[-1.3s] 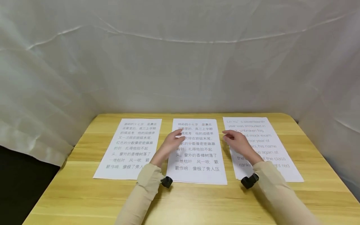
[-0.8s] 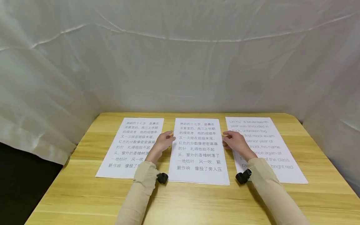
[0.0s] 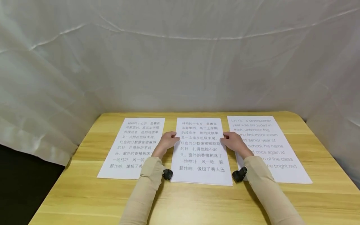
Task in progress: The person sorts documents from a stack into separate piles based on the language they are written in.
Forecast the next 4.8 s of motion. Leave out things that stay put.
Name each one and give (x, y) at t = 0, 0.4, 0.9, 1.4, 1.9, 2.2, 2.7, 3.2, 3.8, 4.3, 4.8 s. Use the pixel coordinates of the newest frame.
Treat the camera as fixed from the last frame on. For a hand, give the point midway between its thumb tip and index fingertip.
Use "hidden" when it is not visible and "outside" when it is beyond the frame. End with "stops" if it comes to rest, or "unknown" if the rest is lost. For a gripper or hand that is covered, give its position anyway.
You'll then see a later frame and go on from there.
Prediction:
white sheet with Chinese text: (200, 148) (201, 148) (201, 148) (200, 147) (199, 146) (199, 143) (202, 140) (200, 141) (183, 145) (168, 145) (152, 146)
left hand: (179, 137) (179, 135) (180, 136) (179, 134) (177, 133) (175, 131) (177, 128) (175, 129) (159, 131) (145, 132) (131, 132)
right hand: (223, 139) (222, 137) (222, 138) (221, 134) (221, 133) (223, 131) (227, 128) (226, 128) (210, 132) (193, 132) (177, 133)

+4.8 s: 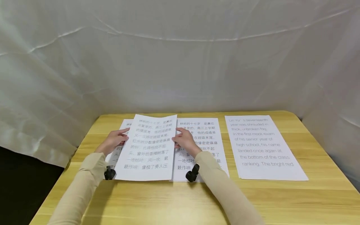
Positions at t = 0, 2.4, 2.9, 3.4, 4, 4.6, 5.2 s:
white sheet with Chinese text: (151, 146) (137, 147) stops
right hand: (175, 133) (166, 134) (187, 132) (211, 131) (221, 135) (222, 138) (222, 138)

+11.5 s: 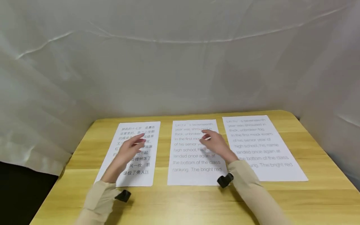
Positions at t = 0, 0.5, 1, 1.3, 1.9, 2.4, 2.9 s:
left hand: (145, 139) (171, 138) (171, 141) (172, 148) (176, 148) (172, 139) (173, 138)
right hand: (201, 135) (219, 137) (221, 141) (223, 147) (219, 144) (221, 139) (225, 136)

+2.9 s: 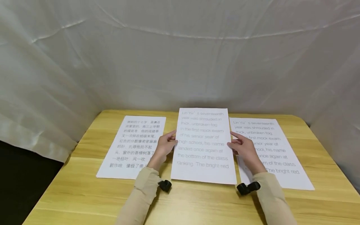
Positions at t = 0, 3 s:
white sheet with English text: (204, 143) (265, 151)
right hand: (231, 137) (294, 145)

